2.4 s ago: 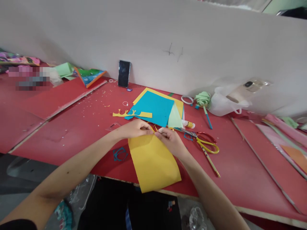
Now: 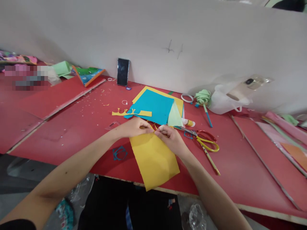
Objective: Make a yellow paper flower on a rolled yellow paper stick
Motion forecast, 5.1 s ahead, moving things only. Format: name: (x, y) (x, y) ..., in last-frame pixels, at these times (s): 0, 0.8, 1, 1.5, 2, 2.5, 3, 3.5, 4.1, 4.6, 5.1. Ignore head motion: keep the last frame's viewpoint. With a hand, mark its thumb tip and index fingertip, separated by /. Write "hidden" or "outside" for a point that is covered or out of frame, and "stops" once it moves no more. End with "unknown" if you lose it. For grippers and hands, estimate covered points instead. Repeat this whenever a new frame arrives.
yellow paper sheet (stem paper): (153, 159) (155, 158) (154, 157) (155, 158) (156, 157) (157, 157) (158, 157) (159, 153) (158, 158) (158, 162) (159, 164)
left hand: (155, 131)/(149, 135) (154, 131)/(150, 134) (154, 132)/(151, 134) (154, 132)/(150, 134) (152, 130)/(149, 134) (151, 129)/(149, 133) (151, 129)/(145, 134) (140, 114)/(138, 122) (153, 131)/(153, 133) (153, 136)/(152, 139) (154, 138)/(151, 140)
right hand: (155, 131)/(159, 136) (154, 132)/(158, 135) (155, 131)/(159, 137) (155, 132)/(158, 136) (156, 131)/(159, 137) (157, 132)/(159, 136) (157, 132)/(160, 135) (158, 131)/(161, 135) (155, 133)/(158, 136) (156, 137)/(159, 142) (156, 139)/(157, 142)

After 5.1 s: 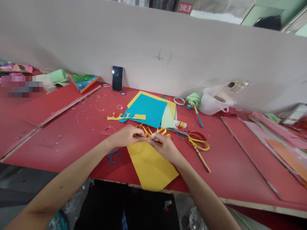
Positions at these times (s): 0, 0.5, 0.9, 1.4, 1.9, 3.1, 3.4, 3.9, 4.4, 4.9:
left hand: (147, 140)/(144, 142) (145, 139)/(142, 141) (144, 139)/(142, 140) (143, 139)/(142, 140) (142, 139)/(141, 142) (142, 144)/(141, 146) stops
right hand: (149, 141)/(151, 143) (149, 141)/(150, 143) (149, 140)/(150, 144) (149, 142)/(149, 142) (148, 142)/(150, 144) (146, 145)/(148, 149) (147, 145)/(148, 149) (146, 145)/(147, 149) (145, 145)/(146, 148) (146, 145)/(148, 150)

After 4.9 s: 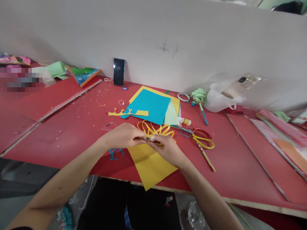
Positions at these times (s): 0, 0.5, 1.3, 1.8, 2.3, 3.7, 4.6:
yellow paper sheet (stem paper): (152, 164) (151, 163) (151, 162) (150, 161) (151, 162) (149, 159) (148, 158)

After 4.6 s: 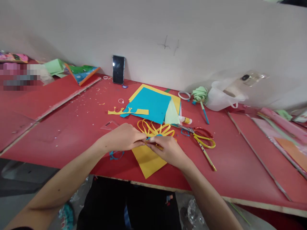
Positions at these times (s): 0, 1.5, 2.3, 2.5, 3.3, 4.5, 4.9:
yellow paper sheet (stem paper): (149, 157) (149, 153) (149, 151) (149, 149) (151, 147) (151, 140) (150, 138)
left hand: (143, 143)/(140, 143) (146, 140)/(140, 141) (147, 139)/(140, 140) (147, 139)/(142, 139) (147, 138)/(142, 138) stops
right hand: (149, 145)/(149, 147) (149, 143)/(150, 145) (150, 142)/(150, 142) (151, 141)/(150, 143) (152, 140)/(152, 141) stops

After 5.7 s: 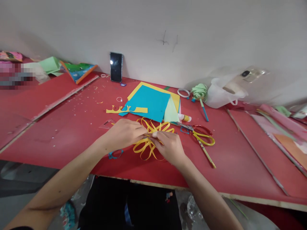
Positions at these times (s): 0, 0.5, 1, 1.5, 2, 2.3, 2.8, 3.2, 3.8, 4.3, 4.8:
yellow paper sheet (stem paper): (149, 135) (149, 135) (148, 135) (149, 135) (160, 124) (159, 126) (151, 131) (150, 131) (152, 137) (160, 126) (175, 141)
left hand: (148, 136)/(143, 135) (147, 135)/(143, 135) (145, 133)/(141, 135) (145, 133)/(144, 134) (146, 127)/(157, 123) (148, 126)/(152, 123) (153, 133)/(150, 133) (153, 133)/(148, 133) (152, 128)/(148, 133) (151, 128)/(149, 130) (145, 118)/(143, 120)
right hand: (151, 137)/(152, 139) (151, 136)/(151, 138) (151, 137)/(151, 137) (151, 137)/(152, 137) (158, 128)/(157, 133) (159, 129)/(157, 132) (153, 139)/(151, 145) (152, 141)/(147, 141) (153, 138)/(151, 138) (164, 124)/(162, 123) (157, 132)/(156, 129)

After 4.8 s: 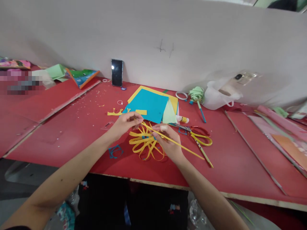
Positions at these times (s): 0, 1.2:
yellow paper sheet (stem paper): (172, 141) (176, 132)

